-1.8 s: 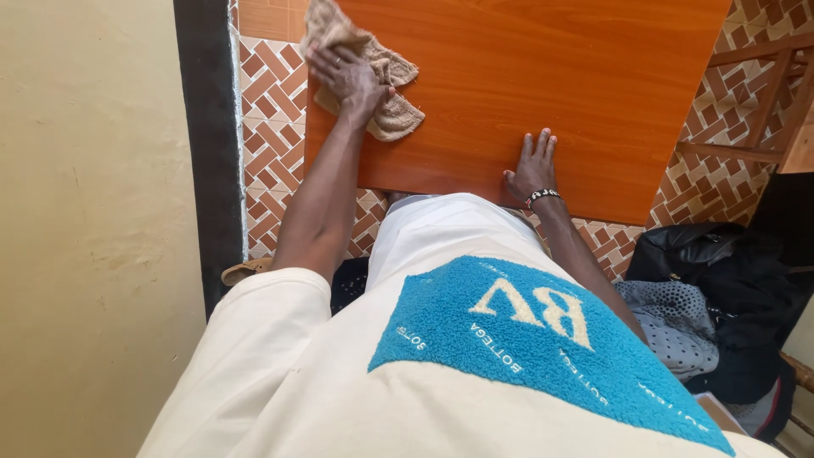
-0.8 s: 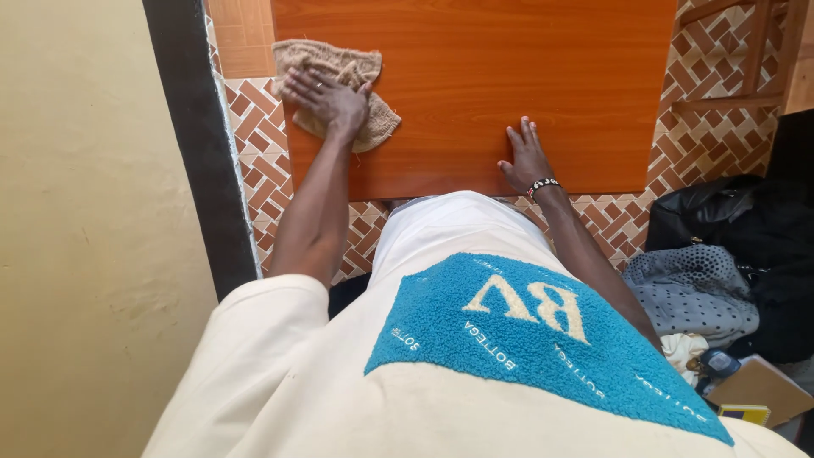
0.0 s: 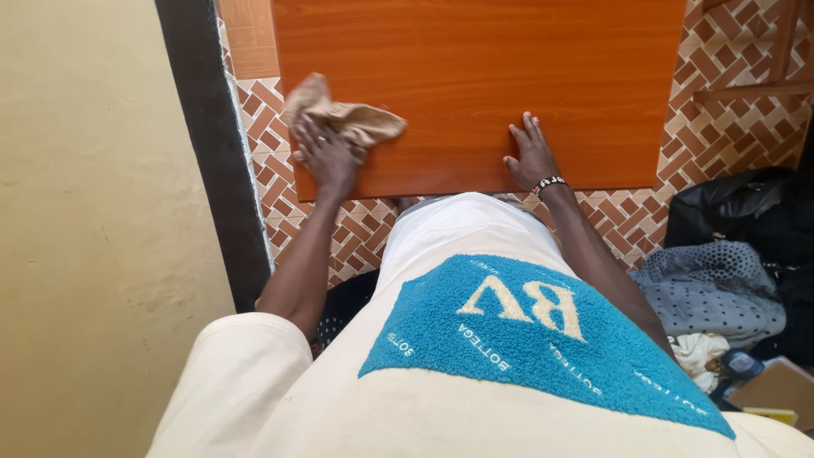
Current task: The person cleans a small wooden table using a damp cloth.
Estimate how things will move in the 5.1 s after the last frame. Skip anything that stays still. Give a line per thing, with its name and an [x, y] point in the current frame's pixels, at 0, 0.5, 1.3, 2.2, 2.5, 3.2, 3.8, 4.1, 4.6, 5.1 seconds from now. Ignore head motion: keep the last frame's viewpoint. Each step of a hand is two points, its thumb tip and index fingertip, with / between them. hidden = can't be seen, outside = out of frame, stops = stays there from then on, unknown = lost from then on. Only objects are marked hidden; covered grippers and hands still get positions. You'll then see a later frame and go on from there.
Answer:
beige cleaning cloth: [338, 117] [419, 71] [590, 100] [550, 117] [398, 109] [469, 164] [478, 95] [624, 56] [467, 69] [669, 45]
left hand: [362, 138]/[317, 116] [457, 121]/[429, 89] [381, 164]/[355, 146] [384, 157]/[356, 132] [375, 137]/[356, 123] [387, 159]/[354, 128] [389, 159]/[354, 129] [390, 157]/[357, 130] [390, 152]/[358, 126] [388, 148]/[359, 127]
right hand: [505, 159]/[513, 124] [499, 159]/[510, 123] [533, 121]/[565, 86] [499, 126]/[514, 102] [408, 170]/[390, 141] [490, 157]/[496, 148] [500, 122]/[485, 89] [573, 92]/[616, 47] [487, 101]/[480, 58] [636, 55]/[658, 38]

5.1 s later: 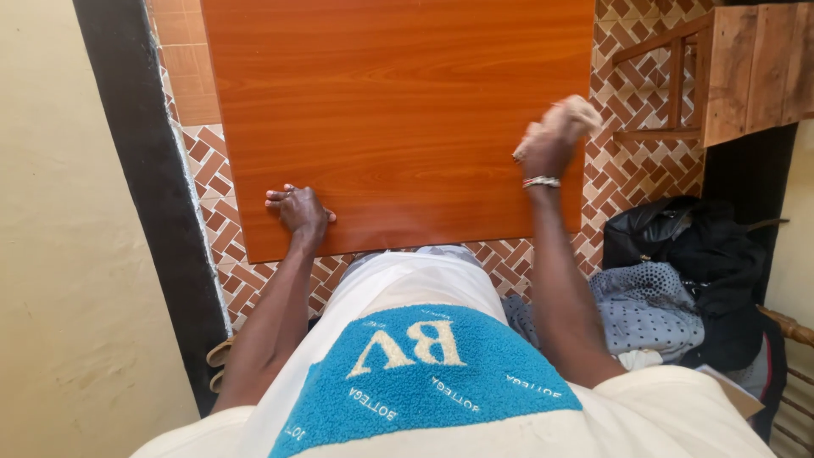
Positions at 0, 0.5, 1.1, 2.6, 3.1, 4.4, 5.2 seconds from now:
beige cleaning cloth: [563, 125] [549, 121] [355, 165] outside [272, 10] [464, 119] [469, 117]
left hand: [331, 213]/[301, 195] [329, 213]/[301, 196] [325, 220]/[302, 201] [317, 204]/[290, 180] [326, 212]/[288, 183] [321, 221]/[296, 201] [321, 218]/[294, 196]
right hand: [538, 132]/[555, 118] [534, 162]/[544, 132] [387, 210]/[367, 186] [282, 99]/[247, 81] [317, 53]/[297, 24] [453, 172]/[460, 137] [445, 175]/[464, 135]

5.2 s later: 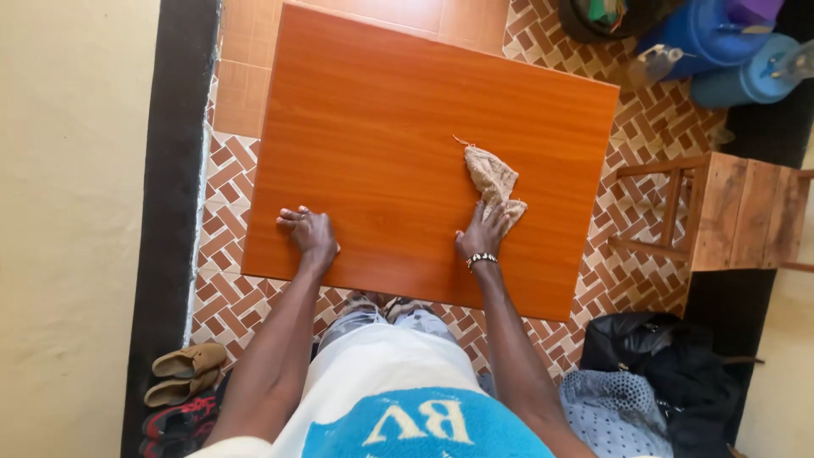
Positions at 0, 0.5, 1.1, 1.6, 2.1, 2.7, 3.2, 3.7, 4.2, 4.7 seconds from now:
beige cleaning cloth: [493, 182] [489, 172] [494, 174] [492, 168] [511, 146] [506, 186] [414, 196] [496, 242] [414, 234] [456, 219]
left hand: [330, 243]/[310, 215] [332, 244]/[310, 216] [330, 242]/[311, 215] [325, 243]/[307, 216] [331, 244]/[307, 214] [333, 242]/[312, 216] [345, 239]/[313, 210] [309, 237]/[299, 227] [311, 244]/[301, 231] [304, 231]/[293, 226]
right hand: [460, 229]/[485, 196] [457, 223]/[482, 191] [460, 225]/[485, 191] [458, 224]/[484, 188] [472, 190]/[492, 164] [500, 234]/[503, 210] [396, 253]/[409, 223] [453, 258]/[473, 250] [384, 261]/[401, 241] [432, 253]/[443, 244]

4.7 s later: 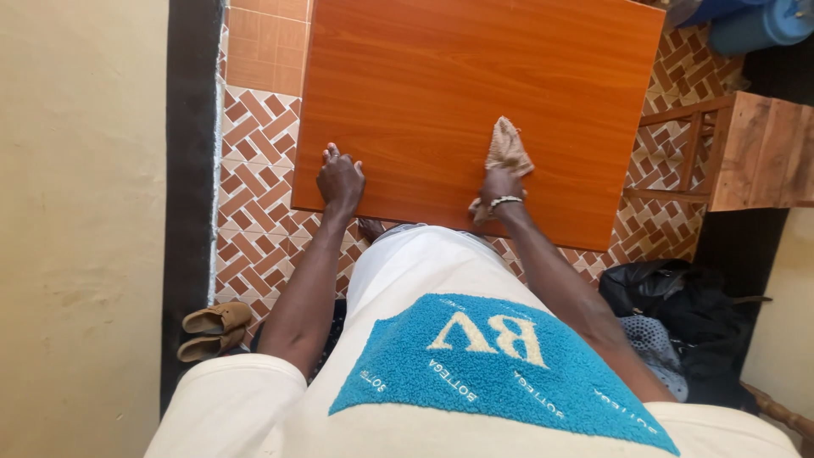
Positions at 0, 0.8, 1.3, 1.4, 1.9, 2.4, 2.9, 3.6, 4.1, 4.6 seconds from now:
beige cleaning cloth: [506, 155] [384, 153] [440, 137] [484, 127] [465, 116] [384, 194] [468, 165] [512, 176] [568, 153] [426, 124]
left hand: [360, 164]/[347, 160] [357, 171]/[336, 154] [346, 177]/[322, 164] [353, 180]/[327, 163] [363, 182]/[332, 154] [362, 168]/[333, 154] [370, 195]/[344, 176] [383, 214]/[340, 168] [387, 202]/[336, 171] [379, 196]/[331, 167]
right hand: [485, 189]/[495, 180] [389, 195]/[387, 183] [454, 146]/[450, 135] [485, 134]/[484, 123] [451, 152]/[456, 138] [412, 197]/[392, 188] [508, 159]/[528, 148] [508, 189]/[504, 159] [565, 153]/[577, 133] [421, 136]/[418, 111]

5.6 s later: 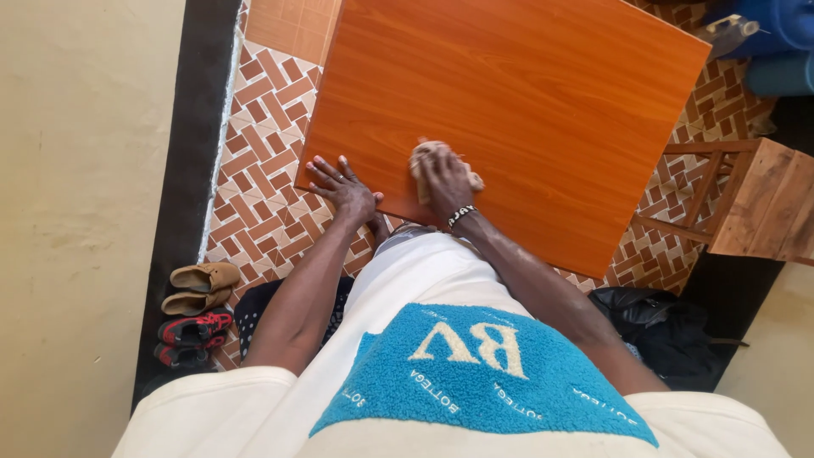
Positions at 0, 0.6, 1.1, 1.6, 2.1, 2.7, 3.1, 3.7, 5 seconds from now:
beige cleaning cloth: [439, 168] [584, 186] [516, 115] [426, 131] [509, 64] [416, 81] [458, 21] [451, 106] [600, 177]
left hand: [382, 193]/[337, 157] [384, 190]/[336, 154] [385, 193]/[336, 160] [384, 193]/[338, 156] [387, 191]/[340, 155] [385, 188]/[341, 151] [383, 190]/[339, 154] [385, 192]/[341, 158] [386, 176]/[321, 155]
right hand: [434, 189]/[427, 153] [578, 195]/[595, 176] [500, 120]/[525, 98] [434, 147]/[414, 121] [488, 59]/[514, 39] [423, 109]/[403, 77] [432, 30]/[444, 4] [445, 133]/[439, 99] [573, 182]/[601, 162]

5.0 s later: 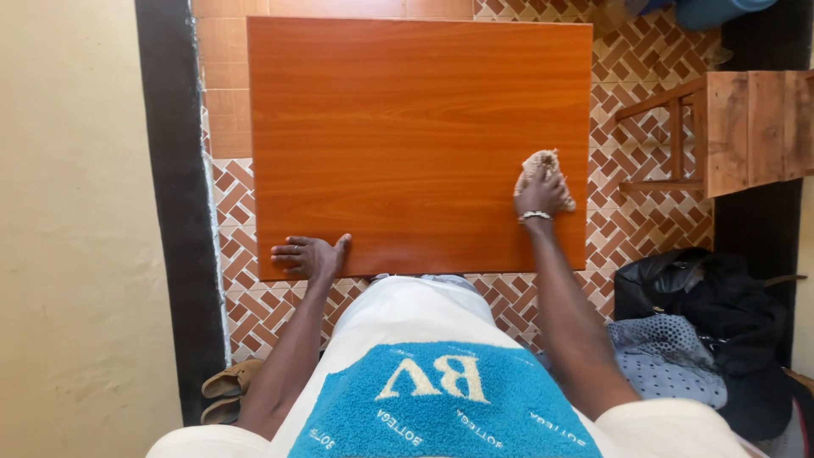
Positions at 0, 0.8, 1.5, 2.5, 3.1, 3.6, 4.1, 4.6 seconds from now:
beige cleaning cloth: [543, 176] [458, 90] [330, 149] [362, 62] [369, 200] [369, 211] [368, 207] [371, 228]
left hand: [348, 237]/[284, 237] [352, 236]/[284, 235] [356, 236]/[289, 237] [357, 233]/[291, 236] [361, 239]/[291, 240] [352, 239]/[286, 235] [353, 233]/[351, 224] [364, 253]/[362, 246]
right hand: [524, 187]/[543, 160] [440, 123]/[456, 82] [333, 175]/[320, 143] [349, 94]/[369, 53] [386, 220]/[365, 195] [436, 246]/[438, 223] [443, 270]/[446, 251] [438, 264]/[438, 244]

